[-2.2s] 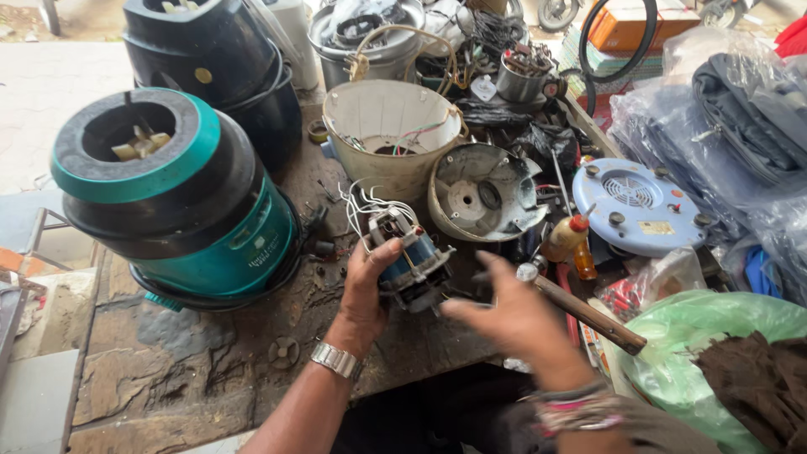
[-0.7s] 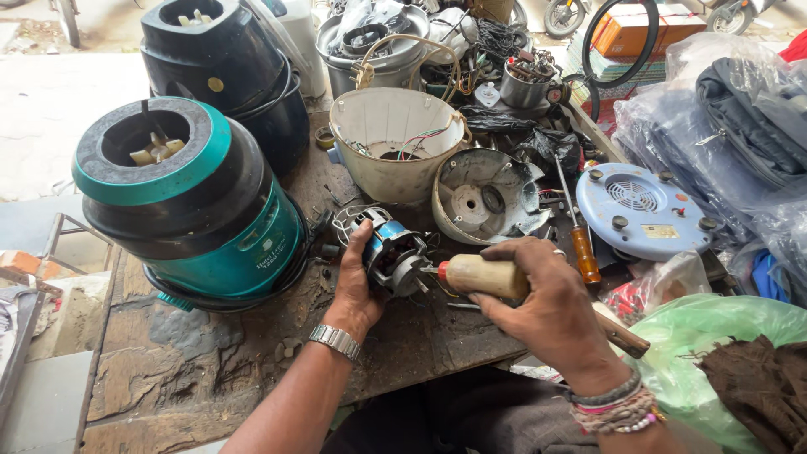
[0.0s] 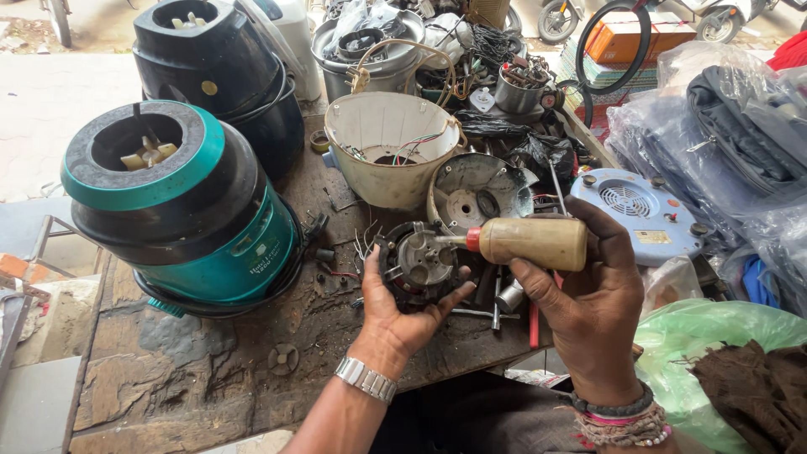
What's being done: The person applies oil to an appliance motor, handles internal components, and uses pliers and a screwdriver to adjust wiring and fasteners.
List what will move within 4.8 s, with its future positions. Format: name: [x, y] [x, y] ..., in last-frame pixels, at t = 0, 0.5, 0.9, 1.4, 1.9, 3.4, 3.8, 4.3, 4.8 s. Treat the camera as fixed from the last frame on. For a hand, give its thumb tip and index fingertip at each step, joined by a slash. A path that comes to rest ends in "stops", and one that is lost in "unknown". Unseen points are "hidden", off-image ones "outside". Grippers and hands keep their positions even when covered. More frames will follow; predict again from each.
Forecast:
oil bottle with red cap: [527, 242] [502, 252] [491, 253] [488, 254] [493, 249] [469, 263] [461, 269] stops
left hand: [375, 244]/[435, 239] [371, 259]/[427, 247] [370, 260]/[426, 252] [368, 259]/[424, 250] [369, 259]/[428, 252] [370, 258]/[427, 253] stops
right hand: [520, 268]/[568, 205] [488, 276]/[529, 205] [476, 275]/[511, 209] [475, 275]/[513, 209] [480, 270]/[523, 205] [458, 288]/[495, 218] [449, 293]/[478, 226] [455, 292]/[489, 222] [450, 293]/[480, 224]

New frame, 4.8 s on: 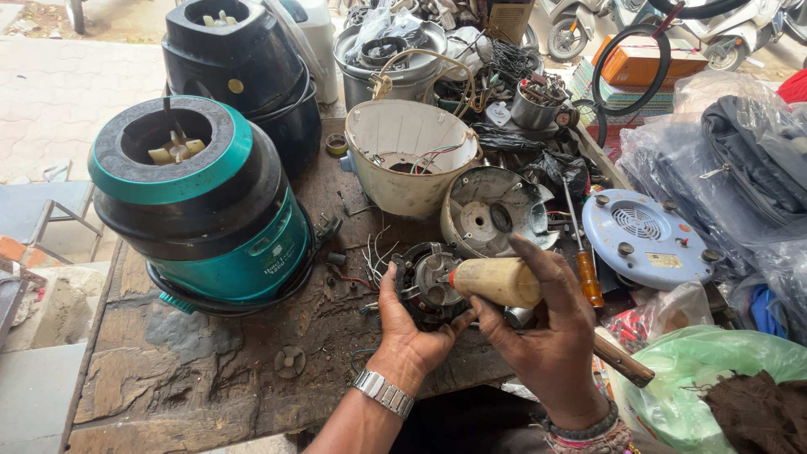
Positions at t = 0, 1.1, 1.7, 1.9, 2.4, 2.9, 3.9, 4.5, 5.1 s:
oil bottle with red cap: [496, 281] [516, 271] [517, 267] [538, 263] [521, 271] [502, 274] [515, 266] stops
right hand: [477, 304]/[514, 237] [497, 291]/[542, 222] [498, 288]/[542, 219] [520, 281]/[578, 220] [503, 294]/[555, 229] [481, 296]/[526, 233] [496, 287]/[543, 228] [500, 284]/[551, 227] [496, 286]/[544, 227]

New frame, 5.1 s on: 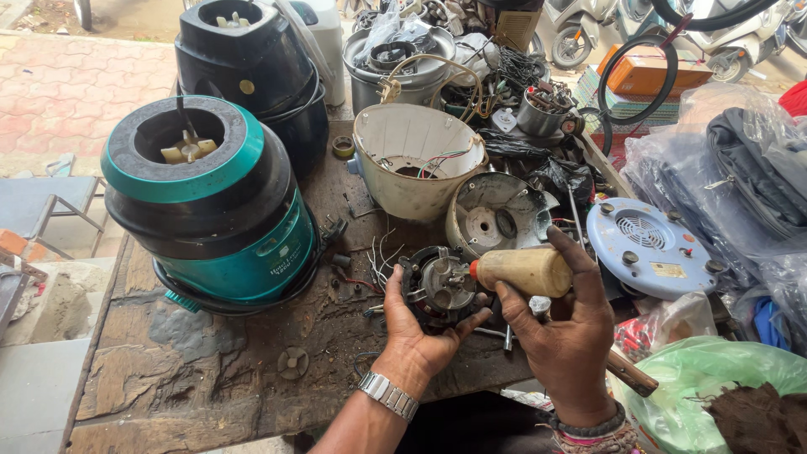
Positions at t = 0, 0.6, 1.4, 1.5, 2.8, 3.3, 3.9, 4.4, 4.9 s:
oil bottle with red cap: [521, 271] [532, 271] [526, 276] [532, 274] [537, 278] [616, 247] [611, 296] [608, 319] [612, 313]
right hand: [502, 290]/[551, 232] [513, 289]/[565, 232] [508, 294]/[555, 235] [512, 291]/[563, 236] [518, 297]/[569, 240] [631, 251]/[641, 238] [606, 308]/[629, 276] [615, 313]/[661, 267] [440, 322]/[476, 230]

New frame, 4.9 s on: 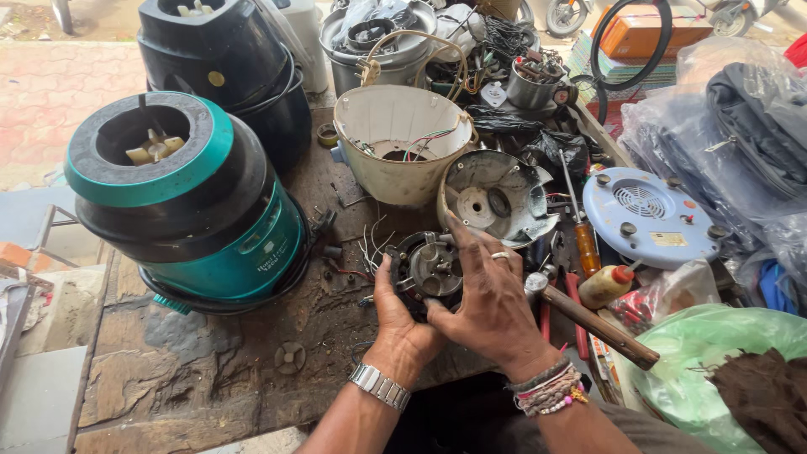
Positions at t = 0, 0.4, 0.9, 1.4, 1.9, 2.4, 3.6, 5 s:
right hand: [429, 308]/[457, 210] [423, 306]/[448, 218] [422, 310]/[441, 219] [420, 307]/[446, 220] [417, 303]/[446, 223] [419, 302]/[439, 220] [417, 308]/[442, 225] [427, 315]/[440, 228]

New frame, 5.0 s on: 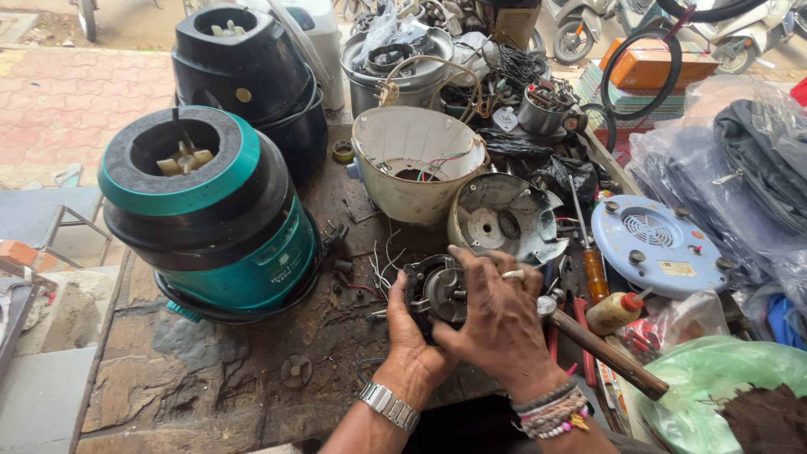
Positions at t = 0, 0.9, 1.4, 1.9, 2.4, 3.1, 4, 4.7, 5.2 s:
oil bottle with red cap: [613, 313] [613, 313] [613, 313] [613, 313] [613, 313] [597, 277] [532, 296] [544, 292] [533, 301]
right hand: [439, 332]/[456, 247] [432, 323]/[460, 248] [435, 331]/[451, 243] [438, 335]/[477, 231] [641, 343]/[645, 312] [586, 299]/[600, 255] [518, 318]/[534, 277] [530, 315]/[548, 271] [519, 326]/[533, 282]

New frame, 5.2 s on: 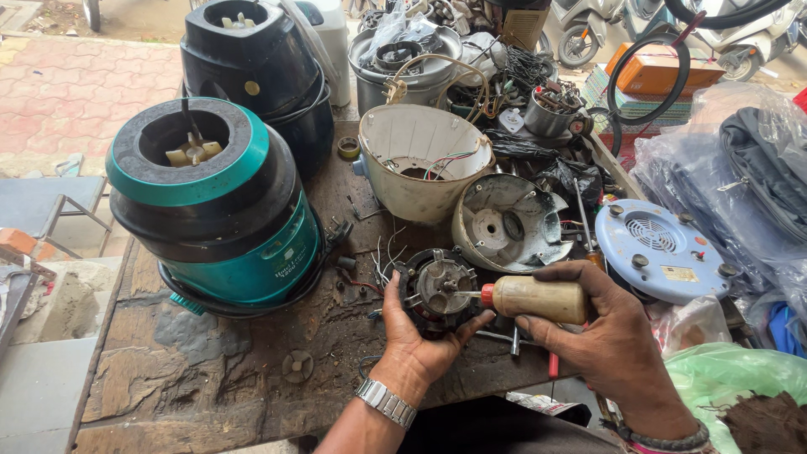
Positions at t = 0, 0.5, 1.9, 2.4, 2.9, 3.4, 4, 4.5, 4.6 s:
oil bottle with red cap: [537, 299] [536, 298] [634, 274] [618, 318] [622, 324] stops
right hand: [522, 323]/[537, 280] [522, 322]/[536, 281] [639, 282]/[673, 269] [618, 323]/[631, 295] [463, 337]/[495, 244] [436, 324]/[456, 240] stops

